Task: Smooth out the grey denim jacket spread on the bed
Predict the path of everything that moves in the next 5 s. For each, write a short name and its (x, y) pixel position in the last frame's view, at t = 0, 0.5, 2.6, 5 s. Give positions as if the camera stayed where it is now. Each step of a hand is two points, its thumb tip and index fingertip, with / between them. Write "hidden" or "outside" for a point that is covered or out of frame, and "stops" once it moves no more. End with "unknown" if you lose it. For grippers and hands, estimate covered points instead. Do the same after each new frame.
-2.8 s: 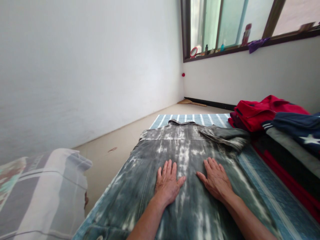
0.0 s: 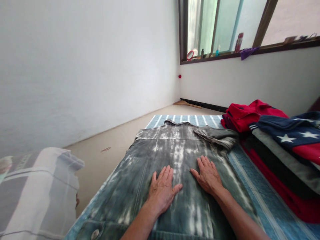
grey tie-dye denim jacket: (176, 173) (176, 173) hidden (187, 173)
right hand: (192, 169)/(198, 159) (192, 170)/(198, 160) (166, 186)/(165, 173) (167, 187)/(161, 177)

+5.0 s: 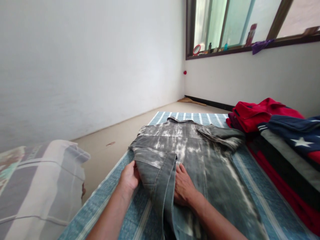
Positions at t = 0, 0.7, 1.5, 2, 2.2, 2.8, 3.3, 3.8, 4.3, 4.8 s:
grey tie-dye denim jacket: (187, 172) (187, 173) (187, 174) (183, 175) (182, 175) (178, 176) stops
right hand: (167, 185)/(160, 175) (164, 188)/(159, 176) (163, 189)/(160, 173) (157, 198)/(161, 172) (157, 198)/(162, 172) unknown

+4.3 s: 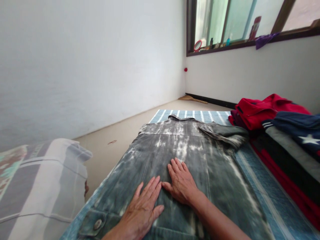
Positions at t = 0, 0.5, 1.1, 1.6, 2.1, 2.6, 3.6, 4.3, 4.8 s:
left hand: (160, 207)/(164, 184) (163, 211)/(165, 185) (162, 216)/(164, 186) (162, 218)/(164, 189) (124, 153)/(124, 155) (132, 152)/(130, 153) (128, 151)/(128, 153) (127, 158)/(125, 161) unknown
right hand: (163, 183)/(168, 166) (162, 168)/(169, 156) (160, 180)/(168, 162) (160, 197)/(168, 167) (162, 173)/(167, 170) (171, 167)/(168, 169) (171, 166)/(168, 160) (171, 166)/(169, 164) (168, 165)/(167, 168)

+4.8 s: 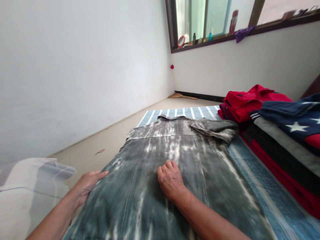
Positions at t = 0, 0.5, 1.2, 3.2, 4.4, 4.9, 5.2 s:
right hand: (161, 173)/(160, 176) (160, 175)/(160, 177) (160, 178)/(161, 173) (155, 184)/(157, 174) (168, 169)/(168, 168) (167, 167)/(166, 165) (168, 165)/(166, 165)

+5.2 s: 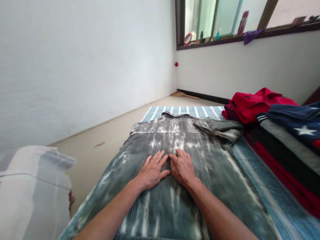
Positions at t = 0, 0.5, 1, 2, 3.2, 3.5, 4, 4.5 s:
left hand: (170, 172)/(168, 157) (169, 176)/(168, 162) (175, 194)/(172, 172) (173, 200)/(166, 175) (171, 202)/(164, 178) (174, 198)/(165, 175) (179, 198)/(169, 174) (178, 196)/(170, 173)
right hand: (173, 160)/(170, 160) (170, 161)/(170, 159) (171, 161)/(171, 160) (170, 161)/(171, 160) (170, 161)/(170, 160) (169, 161)/(170, 160) (176, 156)/(178, 149) (205, 162)/(212, 151)

